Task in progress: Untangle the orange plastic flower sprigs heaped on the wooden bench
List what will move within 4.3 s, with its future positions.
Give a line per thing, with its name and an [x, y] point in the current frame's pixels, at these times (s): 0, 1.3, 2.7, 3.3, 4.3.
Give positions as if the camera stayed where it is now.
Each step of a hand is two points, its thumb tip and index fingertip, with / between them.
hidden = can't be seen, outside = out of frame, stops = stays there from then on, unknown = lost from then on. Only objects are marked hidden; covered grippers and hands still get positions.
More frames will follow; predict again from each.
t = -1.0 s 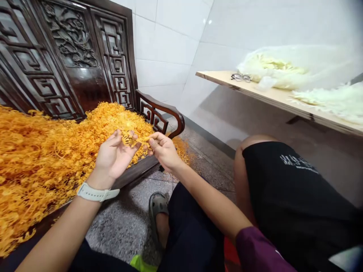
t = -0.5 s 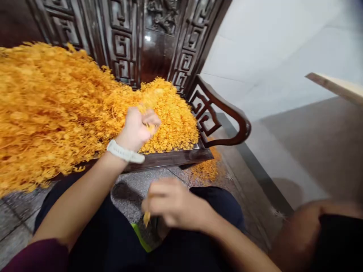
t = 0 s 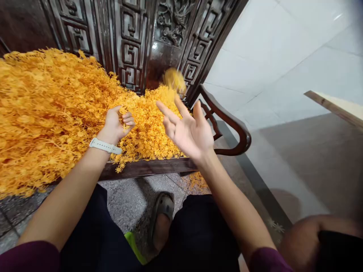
orange plastic flower sprig: [123, 127] [165, 148] [160, 133] [127, 134] [165, 142]
left hand: [123, 108]/[120, 116] [167, 144]/[163, 141] [159, 126]/[154, 129] [123, 102]/[133, 103] [172, 136]/[164, 141]
right hand: [149, 158]/[161, 157] [200, 121]/[203, 124] [167, 119]/[170, 126] [174, 191]/[166, 185] [177, 119]/[177, 127]

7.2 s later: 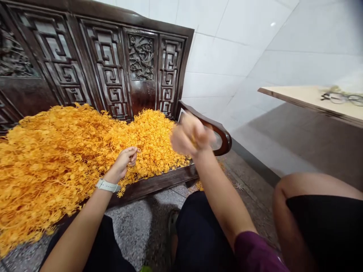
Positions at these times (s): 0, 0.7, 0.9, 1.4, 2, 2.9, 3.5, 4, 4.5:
orange plastic flower sprig: [130, 165] [137, 163] [140, 158] [135, 161] [129, 165] [158, 159] [137, 157] [122, 153] [139, 162]
small orange plastic floret: hidden hidden hidden hidden hidden hidden outside [134, 69] hidden
right hand: [154, 124]/[155, 122] [144, 162]/[146, 161] [146, 160]/[148, 163] unknown

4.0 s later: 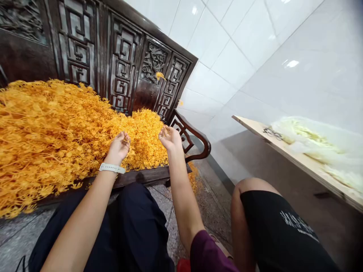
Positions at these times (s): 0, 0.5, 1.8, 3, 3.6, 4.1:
orange plastic flower sprig: [126, 141] [142, 152] [127, 143] hidden hidden hidden
left hand: [125, 135]/[124, 133] [142, 144]/[138, 142] [129, 134]/[125, 133] [141, 141]/[143, 141] [114, 140]/[111, 130] [114, 125]/[110, 126]
right hand: [171, 129]/[173, 129] [145, 157]/[145, 162] [162, 142]/[162, 142] unknown

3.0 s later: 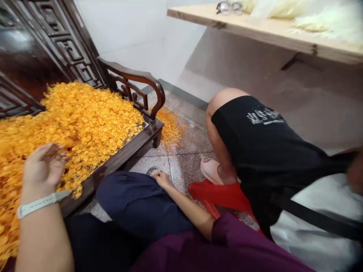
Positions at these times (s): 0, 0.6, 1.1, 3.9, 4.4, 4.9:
branched orange plastic flower sprig: hidden hidden outside [45, 206] [45, 188] [60, 189]
left hand: [58, 146]/[55, 146] [30, 168]/[8, 161] outside outside outside [60, 165]/[59, 166]

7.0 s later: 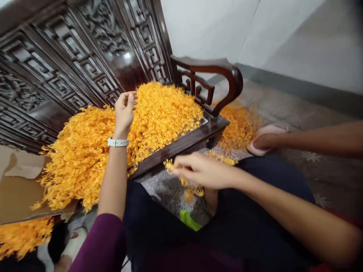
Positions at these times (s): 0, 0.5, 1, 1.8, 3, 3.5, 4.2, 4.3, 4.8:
branched orange plastic flower sprig: [196, 175] [211, 150] [223, 128] [198, 137] [195, 170] [187, 155] [185, 151] [192, 143] [184, 149]
left hand: [135, 92]/[137, 93] [183, 178]/[181, 175] [197, 174]/[197, 171] [149, 97]/[153, 100] [138, 95]/[132, 79] [178, 141]/[177, 142] [171, 125]/[172, 129] [178, 127]/[177, 126] [173, 131]/[170, 140]

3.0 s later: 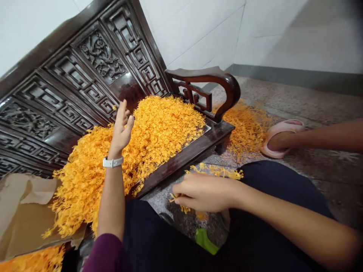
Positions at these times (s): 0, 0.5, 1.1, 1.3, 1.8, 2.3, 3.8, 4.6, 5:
branched orange plastic flower sprig: [201, 189] [190, 173] [186, 171] [192, 162] [184, 170] [184, 188] [201, 183] [199, 182] [194, 157]
left hand: [135, 116]/[128, 102] [179, 159]/[179, 159] [168, 144]/[171, 148] [176, 147]/[175, 144] [170, 152]/[169, 160] [120, 136]/[118, 139] [136, 127]/[133, 126] [143, 117]/[140, 115] [159, 124]/[157, 118]
right hand: [178, 198]/[187, 203] [182, 159]/[182, 160] [174, 153]/[179, 153] [177, 147]/[181, 146] [170, 149]/[180, 153] [183, 149]/[192, 159] [177, 157]/[189, 162] [177, 158]/[189, 162] [180, 133]/[180, 121]

